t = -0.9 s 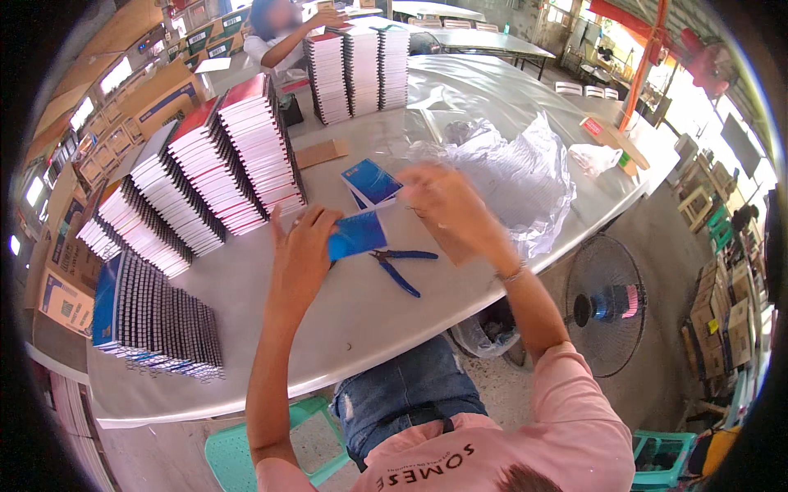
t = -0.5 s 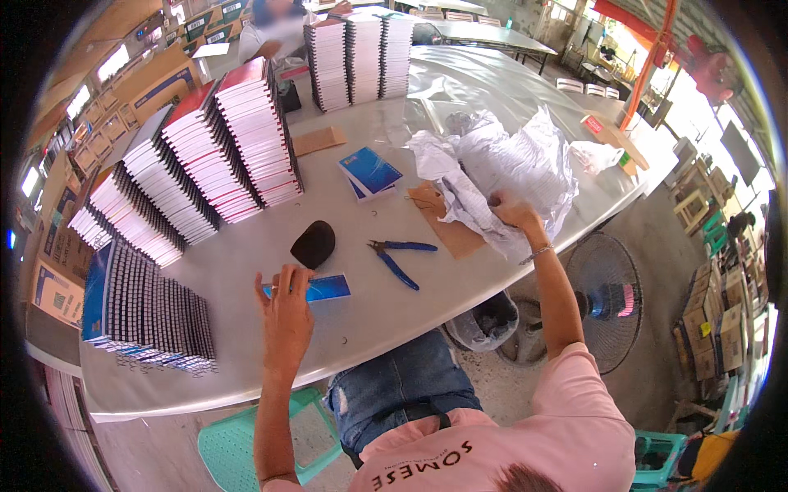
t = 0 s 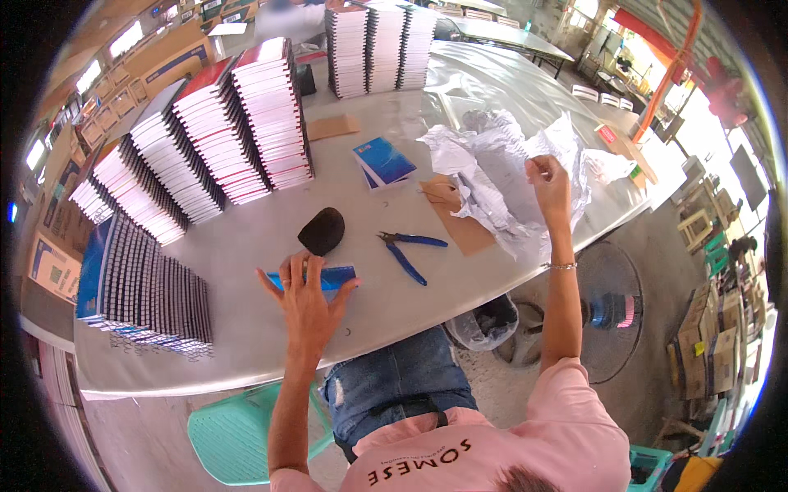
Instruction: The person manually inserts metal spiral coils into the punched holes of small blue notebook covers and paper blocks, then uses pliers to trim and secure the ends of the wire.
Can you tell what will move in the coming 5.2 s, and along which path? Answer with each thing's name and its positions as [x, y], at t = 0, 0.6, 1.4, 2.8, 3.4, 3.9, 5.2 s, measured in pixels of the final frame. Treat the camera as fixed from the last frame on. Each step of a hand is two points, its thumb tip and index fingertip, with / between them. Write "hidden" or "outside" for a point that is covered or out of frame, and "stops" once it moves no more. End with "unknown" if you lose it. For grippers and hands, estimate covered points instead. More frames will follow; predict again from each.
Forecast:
small blue notebook: [315, 279] [316, 274] [316, 273] [255, 243] [248, 250] stops
small blue notebook: [384, 160] [384, 160] [384, 160] [388, 158] [363, 189] [344, 286] [345, 285]
metal spiral coil: hidden [386, 251] [379, 257] hidden hidden hidden [402, 268]
left hand: [350, 281]/[322, 264] [357, 269]/[330, 258] [359, 269]/[335, 261] [289, 226]/[259, 223] [329, 222]/[311, 189] [357, 290]/[354, 267] [388, 278]/[362, 271]
right hand: [526, 164]/[530, 164] [378, 258]/[377, 246] [373, 265]/[369, 254] [406, 166]/[418, 158] [389, 202]/[392, 180] [380, 285]/[374, 258] [404, 273]/[398, 261]

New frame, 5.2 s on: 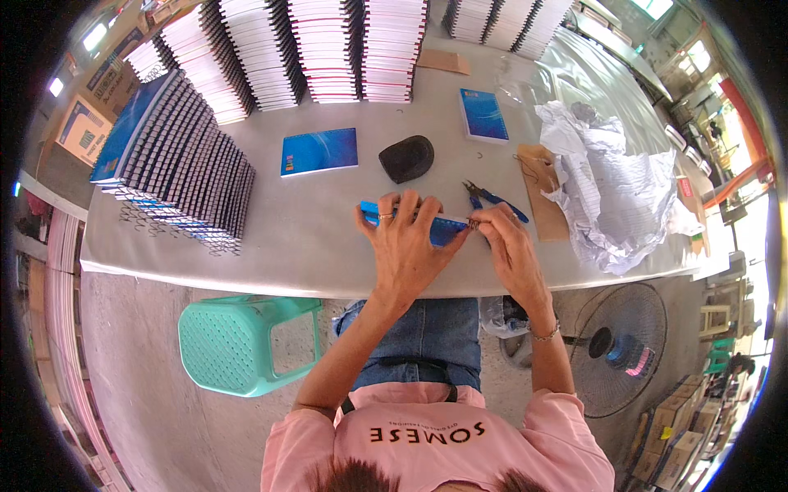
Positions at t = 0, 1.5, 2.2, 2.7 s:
small blue notebook: [416, 223] [355, 234] stops
black rounded pad: [406, 159] [431, 235] [435, 215] [419, 222]
metal spiral coil: [480, 226] [448, 255] [449, 258] [432, 251]
left hand: [460, 231]/[437, 214] [382, 243]/[330, 197] [387, 248]/[329, 190] [385, 249]/[331, 187]
right hand: [481, 232]/[478, 218] [466, 244]/[459, 232] [450, 241]/[438, 213] [428, 261]/[423, 234]

